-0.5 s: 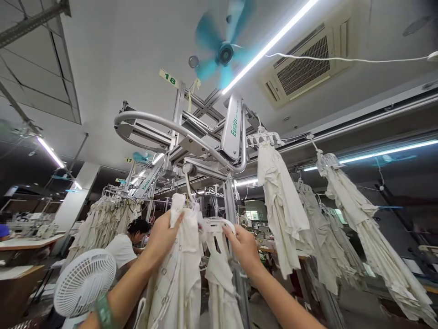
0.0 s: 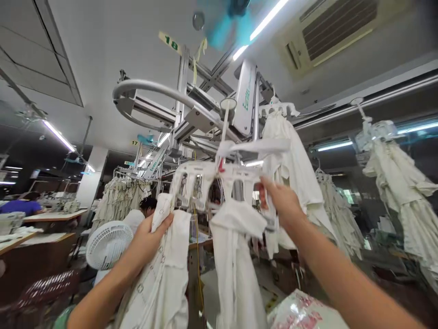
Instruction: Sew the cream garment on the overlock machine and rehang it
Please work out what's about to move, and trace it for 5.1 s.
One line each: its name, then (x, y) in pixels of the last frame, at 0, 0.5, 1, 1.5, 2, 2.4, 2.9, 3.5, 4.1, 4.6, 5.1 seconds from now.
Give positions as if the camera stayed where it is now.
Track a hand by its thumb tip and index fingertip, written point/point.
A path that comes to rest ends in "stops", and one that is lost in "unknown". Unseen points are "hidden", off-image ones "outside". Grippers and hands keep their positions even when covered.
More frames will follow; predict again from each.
white plastic clip hanger: (222, 180) (266, 217) stops
cream garment with patterned lining: (161, 274) outside outside outside outside outside outside outside hidden hidden hidden
left hand: (176, 213)/(171, 215) (190, 241)/(190, 241) (272, 257)/(268, 255) (382, 262)/(367, 248) outside outside outside (355, 301)/(348, 286) unknown

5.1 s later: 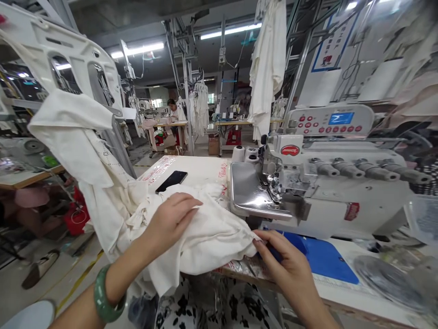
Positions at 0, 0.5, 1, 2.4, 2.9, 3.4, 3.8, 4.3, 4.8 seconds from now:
cream garment with patterned lining: (195, 238) (193, 233) (166, 196) (193, 236) (238, 229) (248, 220) (253, 221) (247, 218) (253, 225)
left hand: (193, 208)/(201, 204) (198, 189)/(197, 190) (176, 65)/(179, 73) (177, 229)/(185, 235) (272, 188)/(268, 193) (274, 181)/(276, 180) (267, 175)/(269, 176) (284, 206)/(293, 202) (270, 204)/(281, 198)
right hand: (256, 239)/(249, 235) (254, 264)/(242, 258) (204, 164)/(194, 162) (214, 263)/(206, 263) (288, 223)/(275, 228) (298, 222)/(295, 226) (301, 221)/(295, 221) (298, 232)/(287, 239) unknown

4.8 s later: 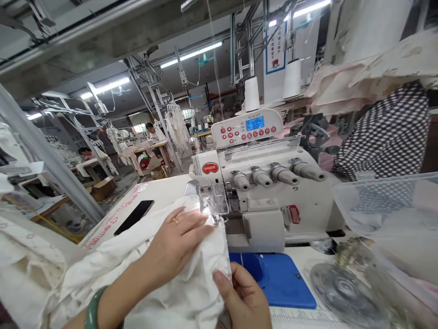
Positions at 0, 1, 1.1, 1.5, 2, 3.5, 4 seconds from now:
cream garment with patterned lining: (168, 279) (172, 273) (172, 268) (166, 273) (172, 266) (167, 270) (170, 267)
left hand: (196, 240)/(207, 229) (163, 202)/(164, 202) (164, 197)/(165, 197) (198, 228)/(206, 221) (178, 253)/(174, 236) (147, 220)/(143, 223) (169, 236)/(166, 220)

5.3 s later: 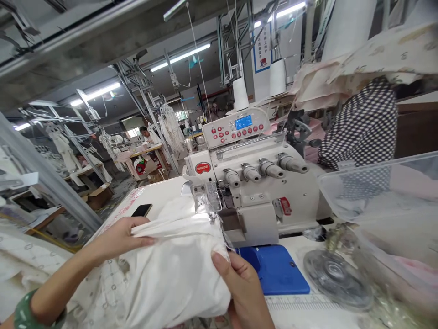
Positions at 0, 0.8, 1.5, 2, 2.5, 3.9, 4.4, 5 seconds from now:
cream garment with patterned lining: (168, 270) (167, 272) (165, 271) (168, 273) (171, 284) (133, 308) (144, 309) (120, 324)
left hand: (151, 240)/(152, 235) (147, 236)/(146, 243) (149, 217)/(148, 223) (162, 210)/(159, 217) (183, 229)/(192, 220) outside/(66, 328) (119, 319)/(137, 303) (53, 318)/(67, 312)
right hand: (213, 250)/(207, 257) (206, 253)/(207, 238) (209, 244)/(207, 248) (208, 250)/(205, 251) (208, 246)/(206, 250) (180, 280)/(180, 281) (198, 264)/(200, 269) outside

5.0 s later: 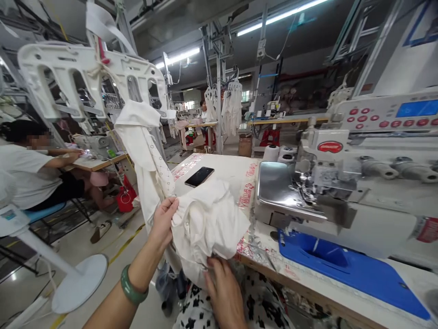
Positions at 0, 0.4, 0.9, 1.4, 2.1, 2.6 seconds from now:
cream garment with patterned lining: (205, 228) (195, 228) (195, 223) (202, 210) (201, 199) (196, 200)
right hand: (209, 271)/(207, 264) (190, 251)/(190, 251) (219, 144)/(223, 149) (223, 122)/(226, 129) (220, 124)/(219, 130) (209, 125)/(209, 131)

